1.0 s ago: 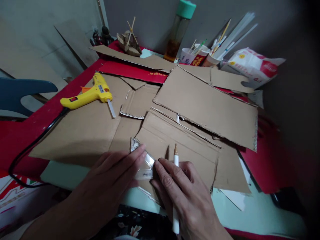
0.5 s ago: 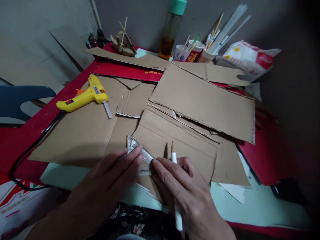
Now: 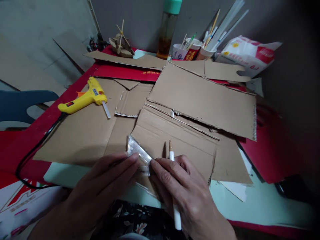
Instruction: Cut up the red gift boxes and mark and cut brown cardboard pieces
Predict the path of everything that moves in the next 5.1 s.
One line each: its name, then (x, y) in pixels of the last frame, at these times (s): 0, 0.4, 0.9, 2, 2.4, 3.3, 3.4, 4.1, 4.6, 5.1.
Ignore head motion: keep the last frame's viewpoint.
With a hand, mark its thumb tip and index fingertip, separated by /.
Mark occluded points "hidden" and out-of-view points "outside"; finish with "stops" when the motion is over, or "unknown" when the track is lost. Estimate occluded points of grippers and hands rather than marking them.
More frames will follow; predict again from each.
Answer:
clear triangular ruler: (140, 157) (142, 157) (147, 159) (149, 158) (150, 157) (155, 158) (154, 158) (149, 158) stops
white pen: (174, 185) (177, 186) (184, 178) (193, 175) (221, 212) (210, 202) (209, 199) (210, 127) (158, 110) (153, 115)
notched brown cardboard piece: (171, 153) (171, 153) (170, 156) (169, 155) (168, 154) (176, 160) (175, 159) (176, 166) (172, 162) (172, 162)
left hand: (120, 183)/(137, 169) (122, 183)/(141, 170) (127, 180)/(148, 167) (135, 178)/(150, 163) (139, 179)/(152, 162) (140, 172)/(155, 158) (141, 172)/(156, 159) (143, 175)/(155, 163) (143, 172)/(154, 159) (144, 172)/(155, 157)
right hand: (160, 182)/(149, 162) (165, 182)/(154, 161) (174, 172)/(160, 158) (187, 172)/(170, 158) (194, 201)/(191, 182) (192, 206)/(184, 191) (190, 206)/(184, 192) (188, 134)/(185, 140) (145, 109)/(147, 120) (140, 116)/(142, 124)

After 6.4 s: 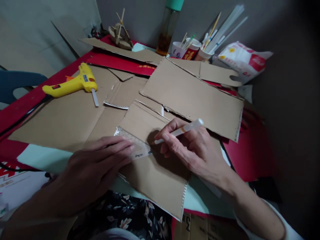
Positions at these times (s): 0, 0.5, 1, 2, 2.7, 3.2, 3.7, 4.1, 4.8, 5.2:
clear triangular ruler: (132, 147) (136, 148) (136, 147) (163, 169) (163, 168) (164, 169) (166, 170) (160, 167) stops
white pen: (178, 132) (197, 148) (188, 197) (185, 198) (188, 202) (192, 216) (231, 214) (189, 146) (182, 146) (201, 158)
left hand: (125, 161)/(138, 150) (122, 161)/(136, 154) (123, 165)/(136, 148) (149, 190)/(166, 172) (146, 187)/(167, 174) (147, 186)/(166, 170) (156, 186)/(166, 173) (157, 185)/(168, 173) (152, 180)/(167, 171) (153, 179)/(165, 170)
right hand: (161, 133)/(164, 145) (184, 148)/(181, 157) (180, 216)/(172, 204) (177, 215)/(170, 198) (179, 218)/(174, 201) (179, 221)/(176, 217) (218, 216)/(199, 194) (175, 142)/(168, 144) (165, 144)/(160, 148) (180, 156)/(178, 163)

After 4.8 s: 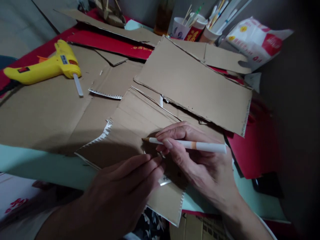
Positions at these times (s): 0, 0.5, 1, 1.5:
clear triangular ruler: (158, 168) (157, 167) (164, 169) (167, 173)
white pen: (185, 145) (208, 160) (249, 204) (247, 212)
left hand: (149, 183)/(165, 172) (149, 181)/(164, 170) (148, 176)/(166, 166) (154, 178)/(171, 175)
right hand: (164, 142)/(158, 147) (182, 157)/(180, 165) (224, 188)/(218, 195) (237, 203)/(223, 206)

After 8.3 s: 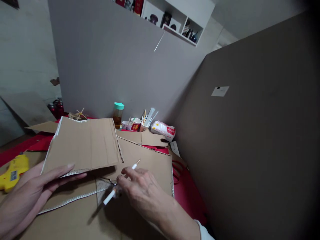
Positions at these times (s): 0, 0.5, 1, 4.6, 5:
white pen: (122, 182) (133, 135) (132, 113) hidden hidden
notched brown cardboard piece: (84, 145) (86, 147) (88, 149) (96, 192) (115, 183)
right hand: (126, 185)/(120, 187) (137, 141)/(125, 137) (130, 114)/(130, 117) (156, 173)/(155, 174) (163, 173)/(164, 181)

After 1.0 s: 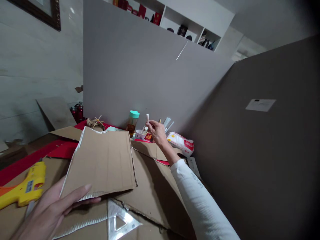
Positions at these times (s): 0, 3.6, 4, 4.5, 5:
notched brown cardboard piece: (102, 162) (108, 228) (131, 219) (124, 215) (103, 201)
left hand: (92, 184)/(90, 170) (72, 168)/(91, 169) (64, 178)/(92, 165) unknown
right hand: (146, 124)/(146, 127) (186, 214)/(182, 212) (194, 214)/(194, 223) (182, 217)/(180, 229) (197, 197)/(191, 188)

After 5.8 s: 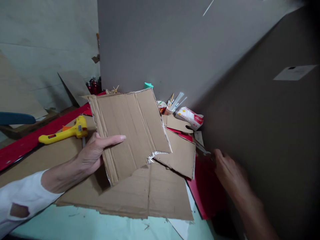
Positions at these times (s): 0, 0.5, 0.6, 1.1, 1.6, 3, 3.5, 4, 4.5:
notched brown cardboard piece: (129, 133) (124, 126) (123, 124) (122, 123) (130, 134) (133, 139) stops
red-handled scissors: (211, 155) (196, 156) (180, 160) (165, 172) (165, 174) (165, 173) (166, 176) (165, 178) (166, 181)
left hand: (130, 138)/(126, 128) (123, 130)/(116, 118) (122, 129)/(117, 118) (120, 129)/(118, 121) (129, 139)/(125, 130) (133, 142)/(125, 131) (136, 144)/(126, 134) unknown
right hand: (224, 164)/(216, 162) (208, 159)/(188, 145) (190, 163)/(173, 153) (160, 197)/(156, 176) (161, 190)/(153, 173) (157, 182)/(155, 180) (157, 180)/(154, 190) (150, 184)/(153, 187) (154, 179)/(157, 195)

